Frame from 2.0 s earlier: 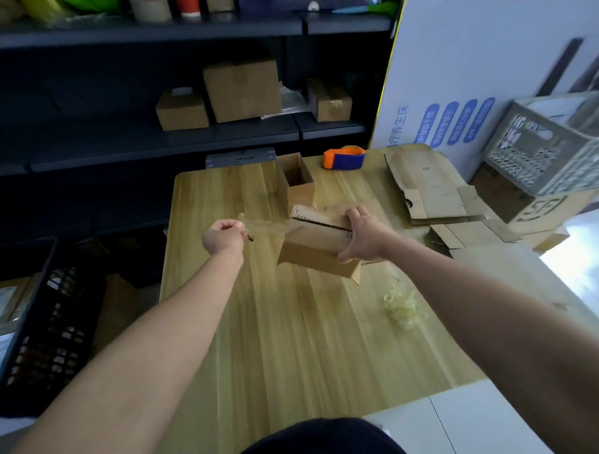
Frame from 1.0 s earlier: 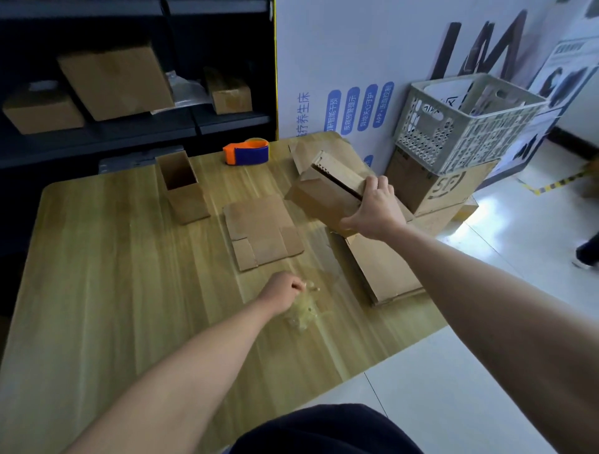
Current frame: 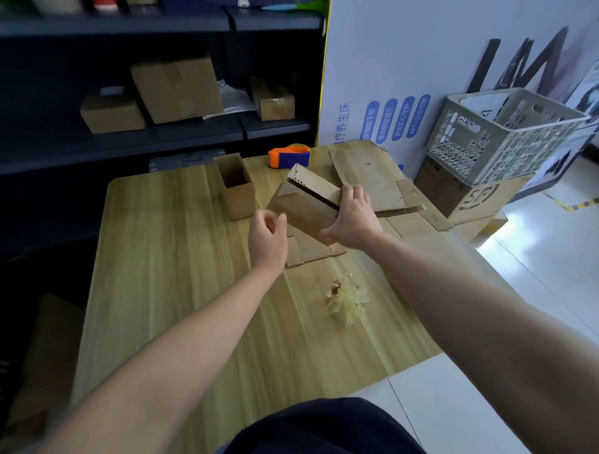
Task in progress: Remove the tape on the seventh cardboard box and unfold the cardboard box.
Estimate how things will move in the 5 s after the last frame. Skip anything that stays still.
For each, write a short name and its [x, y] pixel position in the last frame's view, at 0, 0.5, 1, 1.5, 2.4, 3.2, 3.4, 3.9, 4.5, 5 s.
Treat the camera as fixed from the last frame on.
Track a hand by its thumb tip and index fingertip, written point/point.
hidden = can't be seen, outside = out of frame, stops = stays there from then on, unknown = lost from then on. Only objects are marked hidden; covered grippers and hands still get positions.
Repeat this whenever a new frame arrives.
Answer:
small brown cardboard box: [305, 204] [245, 278] [239, 277] [238, 276] [216, 267] [271, 261] [294, 241] [307, 224] [305, 228] [308, 222]
left hand: [282, 214]/[278, 217] [218, 265]/[208, 260] [212, 288]/[202, 266] [227, 274]/[200, 266] [203, 237]/[202, 251] [244, 268]/[234, 265] [269, 250]/[256, 243] [295, 234]/[272, 223] [293, 236]/[282, 219] [238, 200]/[240, 189]
right hand: [319, 232]/[341, 187] [252, 272]/[268, 247] [253, 253]/[263, 264] [253, 252]/[259, 256] [238, 263]/[223, 261] [290, 246]/[300, 251] [319, 223]/[326, 231] [325, 222]/[328, 219] [323, 230]/[327, 221] [251, 192]/[245, 171]

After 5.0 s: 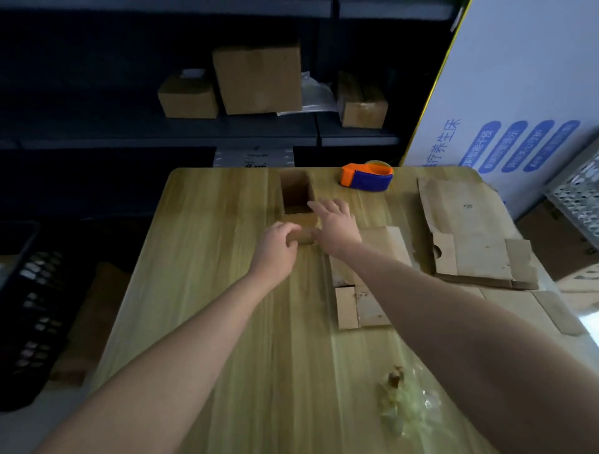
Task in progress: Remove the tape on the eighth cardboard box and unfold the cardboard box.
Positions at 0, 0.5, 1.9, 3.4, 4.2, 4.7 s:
small brown cardboard box: [299, 208] [270, 234] [253, 328] [251, 336] [253, 327] [257, 337]
left hand: [294, 239]/[300, 223] [241, 253]/[230, 225] [237, 325]/[243, 303] [233, 320]/[235, 323] [210, 301]/[202, 309] [209, 280]/[189, 292]
right hand: [312, 227]/[311, 198] [282, 203]/[278, 206] [243, 340]/[271, 284] [245, 373]/[274, 301] [243, 360]/[267, 284] [229, 374]/[234, 289]

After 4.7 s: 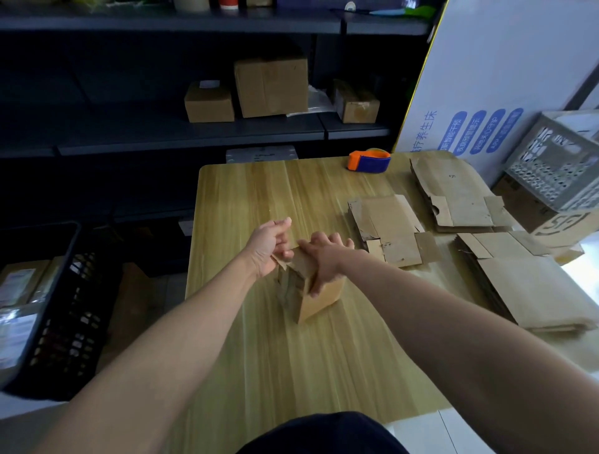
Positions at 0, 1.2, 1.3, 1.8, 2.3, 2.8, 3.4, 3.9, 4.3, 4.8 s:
small brown cardboard box: [310, 286] [325, 281] [320, 279] [318, 280] [316, 278] [316, 279] [310, 283] [314, 278] [328, 283] [405, 228]
strip of clear tape: hidden [290, 257] [292, 255] [301, 262] [273, 260] [265, 258] [277, 256] [283, 251] [314, 232] [354, 208]
left hand: [292, 222]/[282, 229] [271, 239]/[269, 244] [280, 243]/[276, 247] [300, 240]/[296, 242] [266, 257]/[261, 245] [254, 255]/[253, 248] [281, 248]/[277, 242] [286, 245]/[271, 232] [328, 251]/[316, 242] [341, 212]/[348, 209]
right hand: [310, 297]/[297, 239] [349, 312]/[355, 255] [342, 304]/[348, 243] [318, 293]/[325, 244] [319, 292]/[326, 245] [318, 291]/[326, 245] [299, 293]/[303, 230] [321, 288]/[322, 234] [325, 290]/[339, 243] [414, 241]/[437, 197]

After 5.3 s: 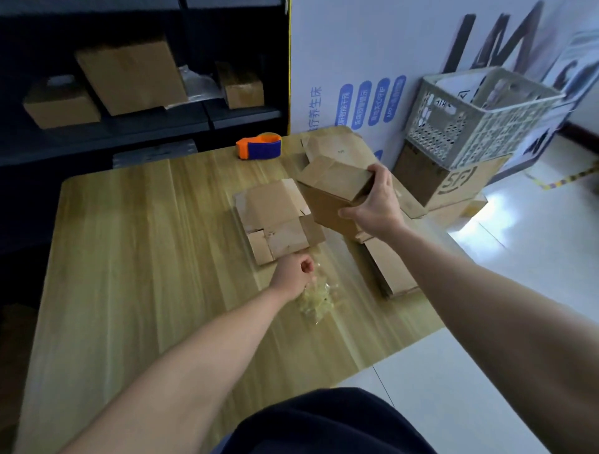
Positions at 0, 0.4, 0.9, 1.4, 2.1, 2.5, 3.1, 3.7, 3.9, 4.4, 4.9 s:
small brown cardboard box: [335, 195] [324, 197] [274, 199] [202, 266] [188, 275] [169, 272] [158, 269] [163, 260] [159, 248] [168, 249] [165, 282]
left hand: [313, 278]/[314, 274] [308, 277]/[309, 271] [279, 260]/[284, 248] [199, 254]/[183, 253] [185, 300]/[171, 253] [183, 293]/[152, 247] [167, 279]/[149, 251] [152, 266]/[126, 251] [140, 255]/[138, 250] [114, 241]/[126, 239] [133, 270]/[125, 266]
right hand: [337, 210]/[366, 167] [328, 212]/[354, 171] [279, 216]/[306, 171] [197, 281]/[222, 232] [218, 292]/[211, 276] [191, 278]/[187, 275] [169, 265]/[164, 258] [161, 250]/[177, 236] [161, 229]/[198, 213] [177, 250]/[200, 235] [185, 268]/[193, 255]

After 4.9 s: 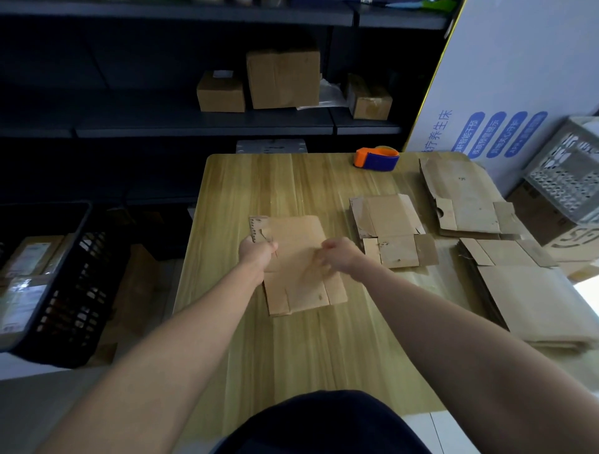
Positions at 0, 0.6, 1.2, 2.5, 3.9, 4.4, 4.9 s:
small brown cardboard box: [391, 230] [391, 230] [391, 230] [391, 260] hidden hidden hidden
small brown cardboard box: [297, 263] [319, 275] [397, 221] [377, 233] hidden hidden hidden
small flattened cardboard box: hidden hidden hidden [411, 245] [342, 244] [346, 246] [350, 241]
left hand: [274, 245]/[268, 240] [301, 274]/[273, 254] [376, 225]/[356, 219] [355, 233]/[335, 228] [322, 241]/[304, 235] [326, 248]/[308, 225] [336, 230]/[327, 216]
right hand: [319, 256]/[322, 245] [338, 263]/[353, 254] [421, 212]/[426, 205] [414, 220]/[411, 226] [368, 235]/[371, 239] [373, 244]/[375, 242] [401, 228]/[403, 220]

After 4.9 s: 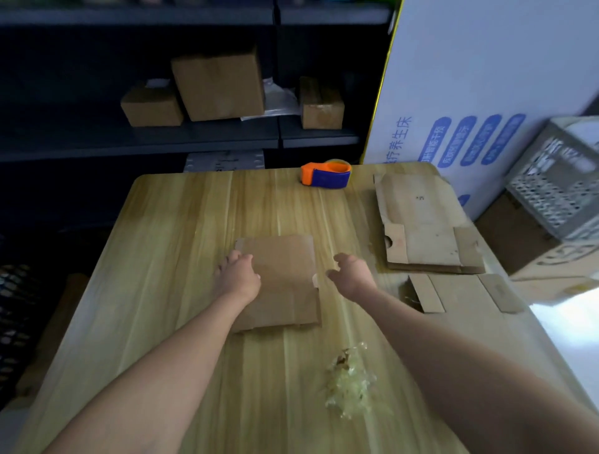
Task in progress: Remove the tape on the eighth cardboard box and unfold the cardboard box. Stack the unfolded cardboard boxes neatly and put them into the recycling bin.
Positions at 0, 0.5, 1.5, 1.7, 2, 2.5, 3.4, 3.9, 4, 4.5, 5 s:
stack of worn flattened boxes with thumb notch: [427, 223] [427, 223] [437, 224] [422, 225] [407, 228] [413, 209] [521, 264] [546, 298] [550, 298] outside outside
stack of plain flattened cardboard boxes: [482, 318] [482, 318] [482, 318] [482, 318] [482, 318] [482, 318] [479, 360] [482, 352] [487, 351] [555, 271] outside
left hand: [254, 271]/[247, 253] [436, 282]/[419, 254] [438, 230]/[417, 215] [421, 217]/[396, 205] [410, 227]/[374, 220] [415, 208]/[397, 214] [465, 335]/[411, 328] [491, 357]/[448, 352] [498, 356]/[456, 351] [553, 271]/[511, 265] outside
right hand: [329, 268]/[337, 255] [478, 276]/[481, 255] [499, 224]/[502, 214] [477, 214]/[481, 202] [451, 223]/[457, 224] [460, 203]/[462, 206] outside outside outside outside outside

